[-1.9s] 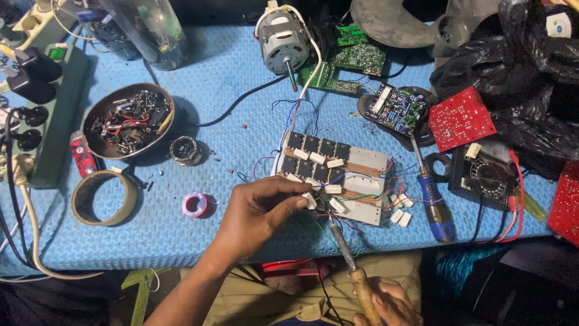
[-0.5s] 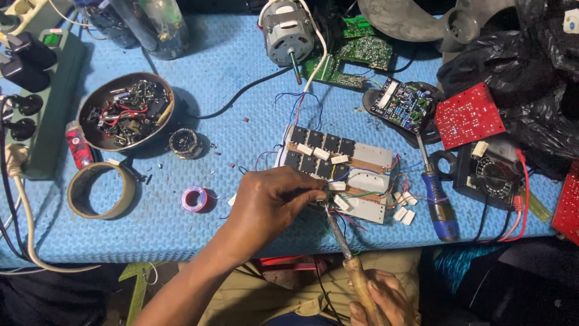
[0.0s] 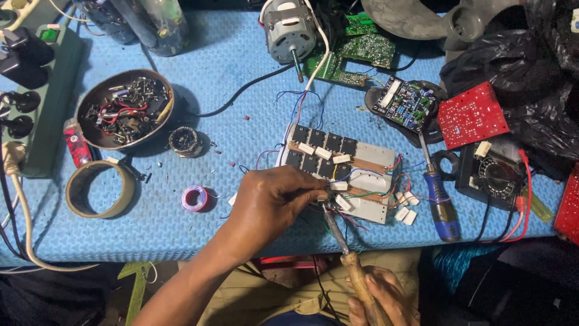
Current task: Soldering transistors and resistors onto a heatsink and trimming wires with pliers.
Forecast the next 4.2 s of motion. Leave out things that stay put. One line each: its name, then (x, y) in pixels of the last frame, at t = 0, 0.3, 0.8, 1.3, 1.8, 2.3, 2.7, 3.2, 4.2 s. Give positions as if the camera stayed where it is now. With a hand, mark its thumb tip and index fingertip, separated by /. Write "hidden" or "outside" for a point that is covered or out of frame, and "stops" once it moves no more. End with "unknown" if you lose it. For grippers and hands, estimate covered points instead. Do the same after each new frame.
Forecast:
wooden-handled soldering iron: (350, 260) (351, 259) (351, 259) (352, 258) (352, 259) (382, 277) (408, 236) (387, 208) (376, 197)
right hand: (353, 297)/(368, 279) (354, 294)/(369, 278) (357, 293)/(368, 274) (358, 293)/(371, 275) (358, 292)/(373, 274) (400, 300)/(380, 278) (385, 267)/(402, 266) (353, 225)/(378, 233) (340, 218)/(367, 214)

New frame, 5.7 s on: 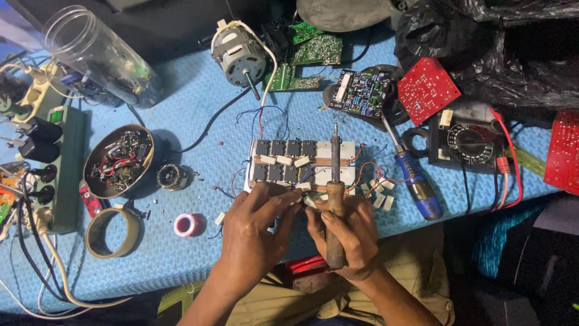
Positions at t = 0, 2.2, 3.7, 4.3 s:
wooden-handled soldering iron: (336, 193) (367, 218) (370, 217) (379, 217)
left hand: (295, 203)/(300, 193) outside (297, 199)/(299, 197) (292, 199)/(291, 191)
right hand: (309, 215)/(324, 215) (356, 233)/(355, 239) (357, 229)/(356, 235) (363, 240)/(367, 241)

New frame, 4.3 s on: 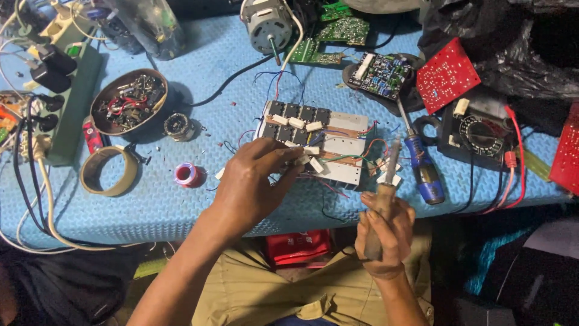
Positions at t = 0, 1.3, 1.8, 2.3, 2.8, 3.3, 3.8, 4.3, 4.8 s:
wooden-handled soldering iron: (385, 195) (335, 144) (334, 143) (334, 144) (349, 142) (341, 146) (338, 142) stops
left hand: (300, 162)/(301, 153) (294, 168)/(297, 161) (295, 169)/(297, 164) (295, 171)/(296, 165) (298, 164)/(301, 157) (298, 166)/(307, 168) (301, 167)/(308, 168) (296, 166)/(303, 163) (294, 164)/(297, 164)
right hand: (364, 217)/(370, 217) (309, 169)/(320, 161) (310, 167)/(318, 160) (312, 171)/(320, 164) (327, 170)/(339, 165) (323, 173)/(331, 163) (322, 172)/(325, 159) stops

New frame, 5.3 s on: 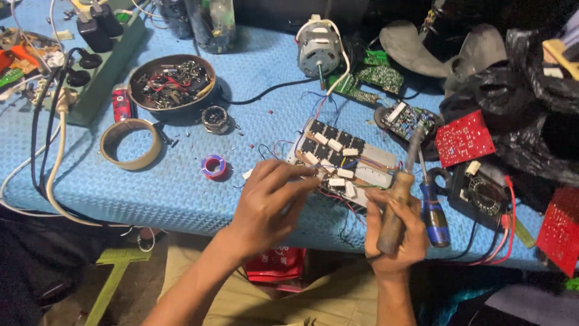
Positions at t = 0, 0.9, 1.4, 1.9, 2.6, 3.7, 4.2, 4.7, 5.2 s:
wooden-handled soldering iron: (404, 184) (408, 229) (405, 232) (399, 234) (400, 236) hidden hidden hidden (399, 229)
left hand: (306, 188)/(318, 182) (263, 198)/(271, 190) (265, 194)/(274, 191) (274, 194)/(278, 190) (278, 196)/(281, 190) (254, 246)/(261, 239) unknown
right hand: (370, 204)/(390, 203) (382, 236)/(394, 244) (379, 242)/(390, 246) (379, 242)/(386, 247) (380, 245)/(385, 249) unknown

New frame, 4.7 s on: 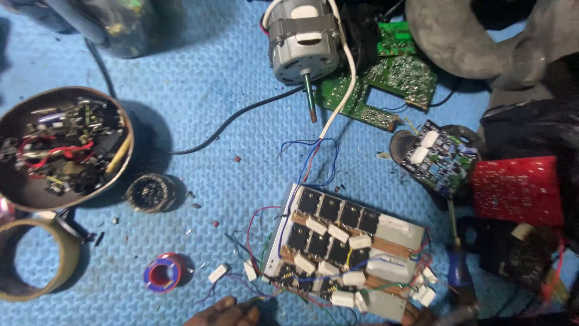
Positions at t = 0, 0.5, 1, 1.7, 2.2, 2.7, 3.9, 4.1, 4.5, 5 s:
white ceramic resistor: (342, 298) (342, 298) (342, 298) (342, 298) (342, 298) (342, 298) (352, 300) (352, 304) (351, 301) (353, 306)
left hand: (249, 318)/(255, 308) outside/(253, 316) outside outside outside outside (362, 323)/(356, 305) outside/(354, 317) outside/(350, 308) outside/(356, 318)
right hand: (393, 290)/(401, 291) outside outside outside outside outside outside outside outside outside

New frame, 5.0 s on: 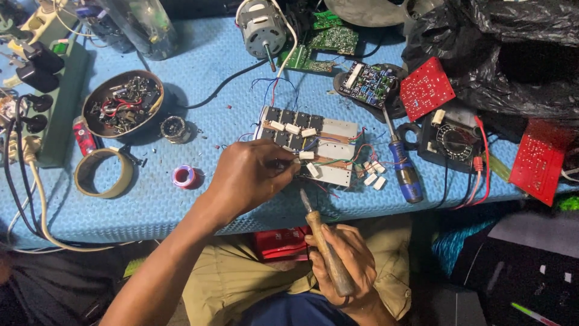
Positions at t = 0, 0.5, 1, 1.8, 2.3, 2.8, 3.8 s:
wooden-handled soldering iron: (316, 226) (317, 227) (317, 225) (317, 225) (338, 238) (366, 220) (328, 150)
white ceramic resistor: (297, 161) (298, 162) (298, 162) (299, 163) (281, 159) (245, 182) hidden
left hand: (295, 165)/(295, 160) (295, 165)/(295, 161) (297, 166)/(297, 162) (298, 167)/(297, 163) (279, 163)/(272, 162) (244, 188)/(242, 190) (227, 186)/(215, 186)
right hand: (316, 258)/(323, 230) (316, 258)/(325, 228) (315, 256)/(324, 227) (317, 259)/(325, 228) (338, 274)/(350, 245) (355, 249)/(367, 236) (316, 176)/(318, 171)

